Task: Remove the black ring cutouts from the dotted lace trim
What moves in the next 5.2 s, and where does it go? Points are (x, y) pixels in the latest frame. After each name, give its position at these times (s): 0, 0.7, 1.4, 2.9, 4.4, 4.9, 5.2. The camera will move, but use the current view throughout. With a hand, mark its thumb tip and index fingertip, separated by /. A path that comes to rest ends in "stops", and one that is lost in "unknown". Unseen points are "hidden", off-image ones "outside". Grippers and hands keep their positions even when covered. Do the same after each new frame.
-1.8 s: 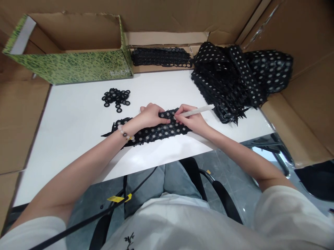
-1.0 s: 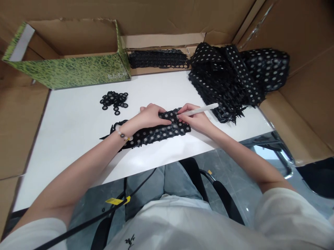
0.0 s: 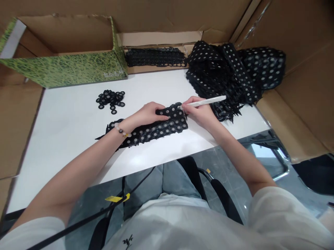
black dotted lace strip: (149, 129) (149, 129) (149, 129) (145, 131) (129, 125) stops
white pen-shaped craft knife: (206, 101) (205, 104) (206, 102) (182, 98) (176, 97) stops
left hand: (170, 118)/(159, 118) (175, 116)/(166, 118) (173, 115)/(166, 116) (173, 110)/(169, 112) (157, 106)/(153, 116) (155, 107)/(151, 115) (156, 109)/(151, 117)
right hand: (180, 107)/(183, 109) (181, 111)/(185, 113) (179, 108)/(184, 110) (186, 100)/(178, 102) (159, 106)/(165, 108) (160, 109)/(163, 107) (160, 112)/(164, 114)

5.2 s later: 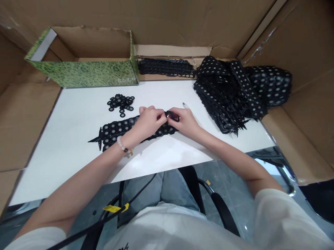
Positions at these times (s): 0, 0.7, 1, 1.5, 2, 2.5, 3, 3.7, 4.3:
black dotted lace strip: (138, 131) (140, 132) (142, 131) (145, 128) (147, 128) (147, 131) (147, 132) (149, 134) (150, 131)
black ring cutout: hidden hidden (165, 113) (149, 105) hidden hidden hidden hidden hidden
left hand: (163, 116)/(158, 123) (168, 115)/(158, 121) (164, 114)/(158, 121) (148, 106)/(142, 112) (139, 101)/(138, 104) (160, 114)/(157, 122) (158, 115)/(153, 121) (164, 125)/(158, 128) (168, 118)/(161, 124)
right hand: (168, 120)/(171, 121) (166, 117)/(171, 119) (166, 117)/(172, 119) (170, 114)/(176, 115) (169, 119)/(175, 117) (169, 121)/(170, 117) (171, 122)/(171, 118) (169, 124)/(169, 126) (168, 122)/(169, 119)

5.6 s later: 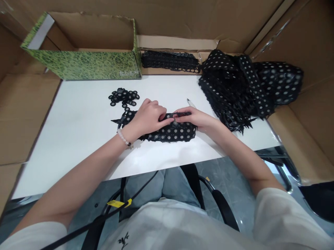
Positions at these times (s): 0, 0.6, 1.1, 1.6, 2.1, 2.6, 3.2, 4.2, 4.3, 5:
black dotted lace strip: (158, 129) (161, 126) (161, 129) (161, 125) (168, 127) (169, 129) (171, 129) (172, 128) (172, 128) (175, 126)
left hand: (173, 119)/(160, 122) (132, 93)/(127, 100) (172, 117)/(160, 120) (139, 90)/(138, 95) (165, 120)/(155, 123) (168, 117)/(163, 114) (166, 113)/(161, 121) (168, 112)/(161, 120) (163, 109)/(158, 117) (142, 93)/(140, 97)
right hand: (174, 123)/(172, 119) (179, 120)/(171, 115) (179, 122)/(169, 115) (180, 121)/(174, 119) (180, 120)/(180, 120) (172, 120)/(182, 122) (172, 116)/(176, 121) (172, 118)/(170, 118) (173, 116)/(171, 118) (183, 119)/(175, 116)

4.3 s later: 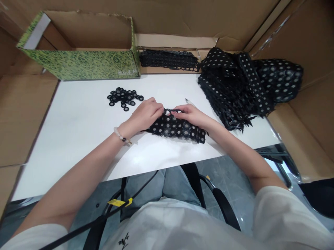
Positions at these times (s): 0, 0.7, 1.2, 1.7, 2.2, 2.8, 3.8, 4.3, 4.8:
black dotted lace strip: (171, 127) (175, 125) (177, 131) (178, 128) (179, 129) (180, 130) (182, 131) (183, 131) (185, 132)
left hand: (162, 108)/(157, 116) (140, 92)/(139, 97) (168, 114)/(167, 118) (174, 116)/(162, 120) (157, 108)/(154, 114) (170, 117)/(161, 122) (167, 114)/(163, 120) (170, 112)/(167, 114) (170, 116)/(163, 124)
right hand: (172, 115)/(170, 117) (183, 118)/(174, 116) (174, 119)/(173, 119) (175, 117)/(174, 118) (178, 120)/(172, 118) (179, 120)/(172, 117) (183, 120)/(177, 120) (173, 120)/(183, 121) (172, 122)/(181, 124)

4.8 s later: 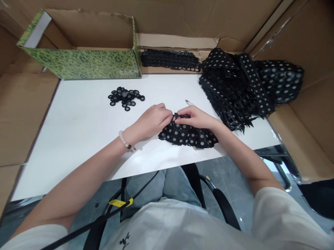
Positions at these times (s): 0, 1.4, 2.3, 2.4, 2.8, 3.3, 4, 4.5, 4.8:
black ring cutout: (173, 117) (155, 99) hidden hidden hidden hidden hidden hidden hidden
left hand: (171, 116)/(164, 124) (152, 100)/(150, 109) (169, 111)/(165, 112) (171, 113)/(164, 115) (166, 110)/(162, 113) (173, 117)/(160, 121) (165, 118)/(159, 123) (156, 108)/(153, 113) (146, 95)/(142, 101)
right hand: (173, 122)/(182, 124) (176, 115)/(176, 119) (175, 116)/(174, 113) (175, 116)/(174, 114) (175, 116)/(176, 117) (176, 121)/(176, 121) (174, 121)/(180, 123) (173, 114)/(181, 117) (176, 116)/(184, 117)

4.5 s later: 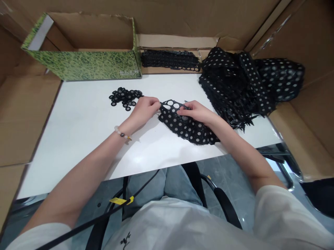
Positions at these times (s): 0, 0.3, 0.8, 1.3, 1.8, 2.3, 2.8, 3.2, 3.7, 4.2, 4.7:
black dotted lace strip: (186, 126) (189, 128) (190, 128) (188, 128) (189, 129) (187, 128) (188, 129) (187, 130) (183, 128) (182, 127) (179, 122)
black ring cutout: hidden hidden hidden hidden hidden hidden hidden hidden (135, 90) (139, 81) (139, 81)
left hand: (157, 107)/(153, 112) (147, 95)/(142, 101) (176, 116)/(167, 121) (137, 86)/(138, 94) (173, 112)/(163, 116) (169, 110)/(164, 118) (167, 111)/(164, 118) (173, 113)/(166, 121) (140, 86)/(137, 90) (173, 113)/(165, 118) (154, 94)/(151, 104)
right hand: (173, 114)/(181, 116) (176, 115)/(184, 117) (175, 114)/(179, 117) (175, 118)/(181, 119) (174, 117)/(179, 120) (175, 119)/(183, 119) (174, 118)/(180, 118) (175, 121)/(180, 121) (176, 120)/(180, 120) (175, 121)/(178, 120) (174, 116)/(184, 115)

